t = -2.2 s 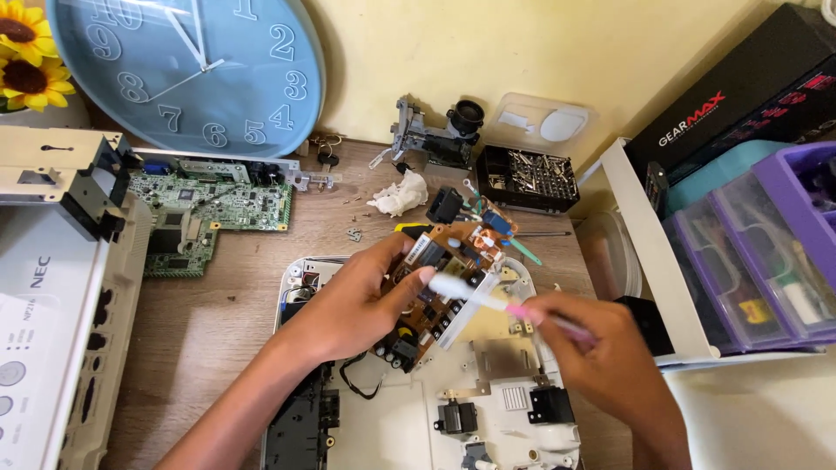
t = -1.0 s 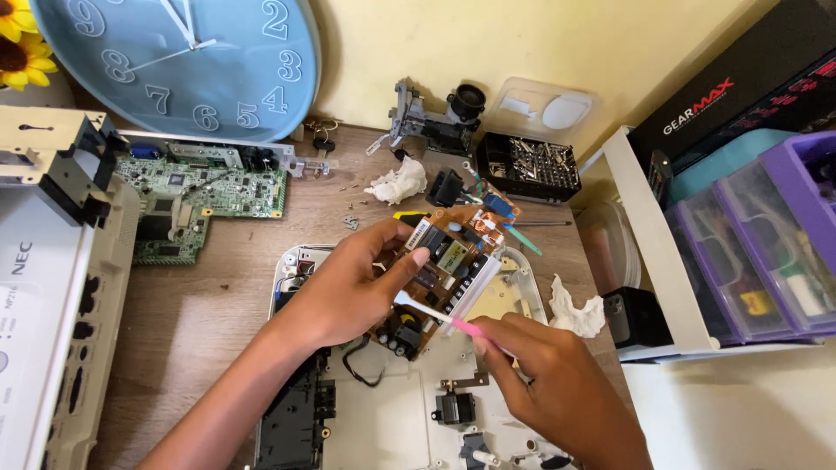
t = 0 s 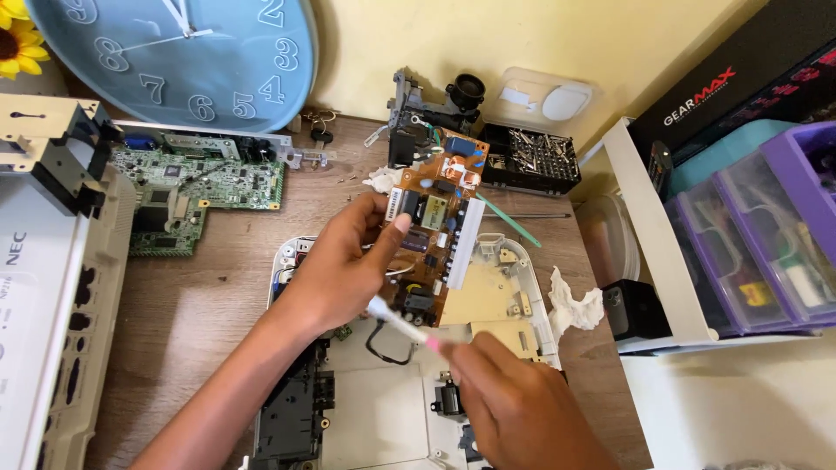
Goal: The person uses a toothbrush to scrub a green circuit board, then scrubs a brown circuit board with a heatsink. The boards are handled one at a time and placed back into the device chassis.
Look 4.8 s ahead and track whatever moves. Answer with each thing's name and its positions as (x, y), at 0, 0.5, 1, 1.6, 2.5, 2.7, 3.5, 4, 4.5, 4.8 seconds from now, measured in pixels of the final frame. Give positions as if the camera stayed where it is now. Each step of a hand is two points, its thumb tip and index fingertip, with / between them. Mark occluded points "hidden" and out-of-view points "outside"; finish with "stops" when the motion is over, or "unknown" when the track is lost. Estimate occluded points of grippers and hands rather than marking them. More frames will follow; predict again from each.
brown circuit board with silver heatsink and green underside: (430, 234) (429, 233) (429, 231) (423, 223) (426, 255) (426, 261) (426, 256) (436, 252) (441, 255) (448, 264)
pink and white toothbrush: (434, 345) (443, 354) (458, 361) (525, 310) (548, 255) (559, 267) (566, 253) (566, 253) (568, 248) (563, 243)
left hand: (410, 221)/(403, 235) (407, 220)/(408, 228) (407, 220)/(411, 225) (395, 217)/(408, 213) (391, 224)/(418, 218) (396, 225)/(424, 219) (394, 228)/(430, 226) (411, 239)/(425, 241) (415, 246)/(420, 247) (422, 248)/(435, 232)
right hand: (464, 376)/(440, 352) (468, 380)/(457, 384) (484, 384)/(451, 360) (542, 327)/(522, 317) (555, 273)/(544, 252) (568, 282)/(554, 272) (576, 266)/(565, 253) (577, 270)/(563, 255) (578, 263)/(565, 249) (575, 258)/(561, 251)

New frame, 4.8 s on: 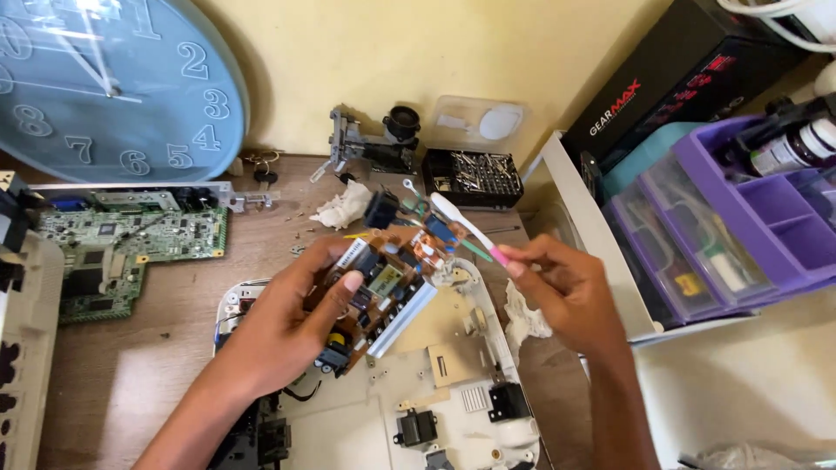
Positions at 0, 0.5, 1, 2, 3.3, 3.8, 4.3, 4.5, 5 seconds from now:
brown circuit board with silver heatsink and green underside: (385, 290) (387, 296) (387, 296) (380, 300) (368, 259) (373, 260) (376, 264) (369, 256) (365, 256)
pink and white toothbrush: (499, 256) (504, 262) (510, 264) (488, 284) (400, 319) (385, 340) (384, 344) (378, 373) (377, 365)
left hand: (356, 278)/(372, 260) (361, 285)/(379, 266) (365, 282)/(379, 266) (363, 288)/(382, 269) (339, 262)/(351, 246) (341, 264)/(355, 250) (347, 266)/(358, 254) (340, 261)/(351, 247) (338, 258)/(341, 257)
right hand: (511, 269)/(498, 263) (515, 278)/(503, 262) (519, 277)/(508, 265) (508, 305)/(491, 292) (429, 335)/(413, 329) (411, 354)/(384, 339) (416, 357)/(393, 350) (405, 378)/(385, 374) (410, 380)/(379, 358)

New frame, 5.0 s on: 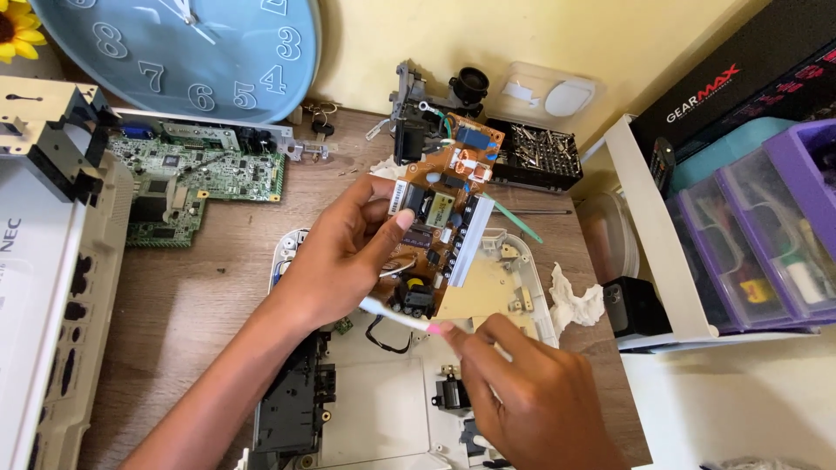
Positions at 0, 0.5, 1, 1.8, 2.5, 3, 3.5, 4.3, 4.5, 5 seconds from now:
brown circuit board with silver heatsink and green underside: (436, 219) (432, 218) (433, 219) (435, 227) (432, 226) (430, 230) (424, 236) (429, 244) stops
pink and white toothbrush: (436, 329) (442, 325) (493, 322) (542, 286) (526, 270) (528, 266) (522, 259) (487, 282) (497, 274) (503, 274)
left hand: (410, 218)/(411, 217) (404, 217)/(409, 213) (403, 215)/(413, 206) (406, 218)/(422, 209) (403, 213)/(418, 200) (400, 215)/(414, 202) (393, 208)/(411, 193) (394, 211)/(415, 195) (387, 205)/(405, 187) (398, 199)/(419, 198)
right hand: (468, 349)/(439, 323) (474, 348)/(452, 322) (519, 344)/(501, 330) (564, 307)/(541, 293) (536, 288)/(521, 271) (538, 283)/(525, 268) (520, 271)/(511, 257) (492, 295)/(481, 294) (501, 285)/(488, 281) (508, 282)/(497, 284)

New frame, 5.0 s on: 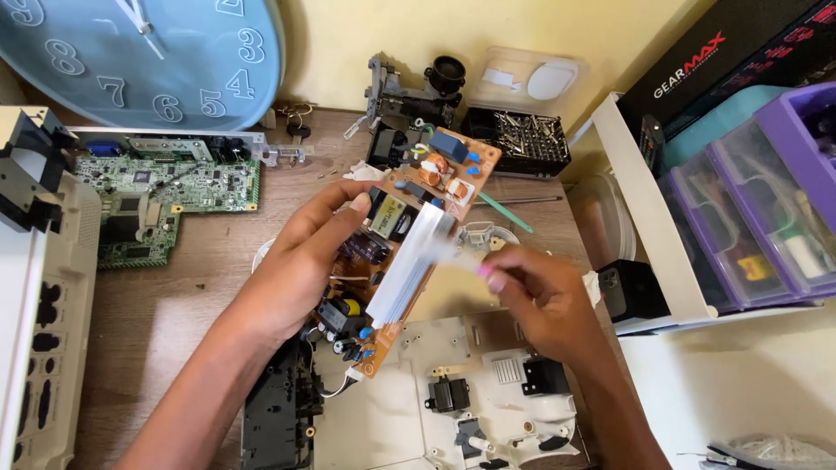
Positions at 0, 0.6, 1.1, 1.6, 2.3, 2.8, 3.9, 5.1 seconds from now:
brown circuit board with silver heatsink and green underside: (401, 245) (403, 253) (383, 250) (380, 251) (393, 240) (400, 230) (394, 233) (395, 236)
pink and white toothbrush: (486, 270) (469, 314) (495, 291) (493, 285) (486, 263) (483, 248) (502, 244) (530, 245)
left hand: (367, 201)/(392, 198) (374, 206)/(404, 206) (346, 200)/(380, 204) (349, 199)/(376, 214) (356, 192)/(365, 229) (348, 191)/(366, 190) (390, 219)/(368, 207) (394, 223)/(369, 219)
right hand: (491, 279)/(481, 281) (479, 319)/(463, 316) (506, 300)/(495, 295) (505, 298)/(494, 290) (496, 281)/(478, 273) (489, 267)/(471, 269) (507, 261)/(489, 265) (538, 258)/(525, 254)

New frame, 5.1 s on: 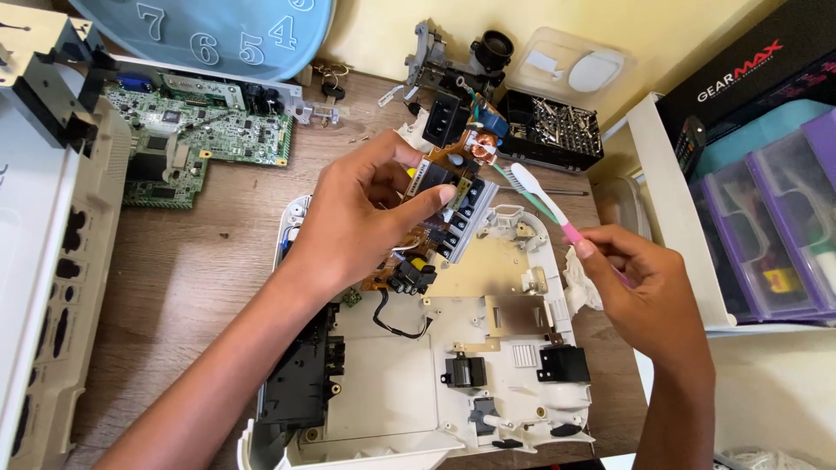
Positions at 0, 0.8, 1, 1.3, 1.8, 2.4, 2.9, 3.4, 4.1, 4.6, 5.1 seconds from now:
brown circuit board with silver heatsink and green underside: (447, 205) (446, 203) (445, 201) (445, 201) (444, 201) (446, 195) (441, 193) (446, 198) (456, 186) (442, 158) (454, 172)
pink and white toothbrush: (572, 234) (564, 237) (549, 235) (549, 236) (531, 262) (558, 228) (543, 258) (532, 266) (559, 266) (504, 256) (506, 261)
left hand: (448, 190)/(422, 184) (446, 189)/(420, 179) (446, 189)/(426, 177) (444, 190)/(424, 176) (441, 188)/(430, 178) (428, 176)/(426, 171) (409, 169)/(418, 162) (413, 174)/(426, 162) (425, 183)/(423, 159) (407, 155)/(391, 141) (426, 171)/(416, 154)
right hand: (580, 247)/(564, 242) (572, 251)/(556, 240) (556, 250)/(544, 246) (557, 250)/(546, 249) (538, 274)/(530, 267) (563, 239)/(550, 237) (544, 261)/(534, 265) (534, 264)/(526, 276) (530, 278)/(536, 244) (529, 278)/(506, 256) (541, 284)/(512, 264)

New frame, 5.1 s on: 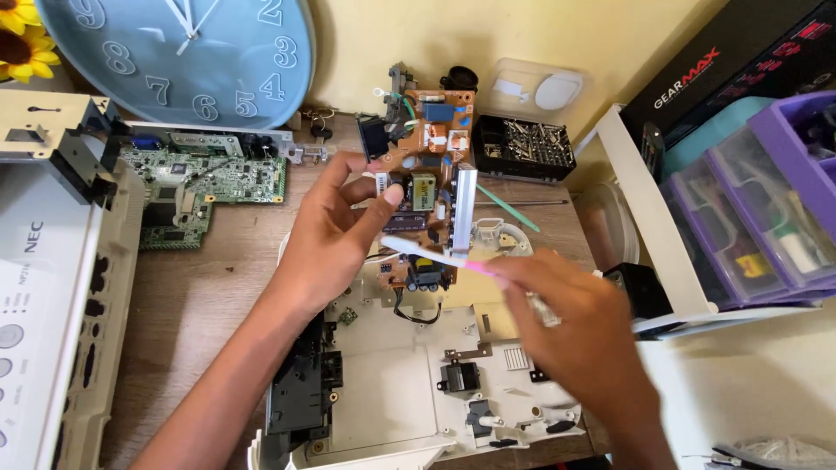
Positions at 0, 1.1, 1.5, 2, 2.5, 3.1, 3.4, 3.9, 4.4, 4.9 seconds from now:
brown circuit board with silver heatsink and green underside: (422, 193) (451, 224) (457, 234) (455, 230) (445, 229) (341, 210) (307, 205) (330, 189) (434, 212) (473, 265)
pink and white toothbrush: (475, 266) (531, 239) (522, 247) (602, 227) (614, 224) (560, 238) (601, 249) (620, 349) (604, 392) (609, 379)
left hand: (397, 195)/(387, 180) (422, 220)/(430, 194) (432, 235)/(435, 209) (429, 228)/(437, 212) (412, 221)/(421, 212) (318, 157)/(382, 169) (271, 156)/(358, 168) (293, 137)/(363, 163) (488, 202)/(449, 172) (513, 281)/(480, 255)
right hand: (509, 284)/(480, 268) (546, 261)/(529, 242) (538, 278)/(528, 260) (606, 249)/(596, 240) (613, 243)/(598, 227) (568, 254)/(551, 239) (614, 277)/(591, 253) (627, 379)/(622, 373) (610, 413)/(608, 416) (595, 347)/(620, 301)

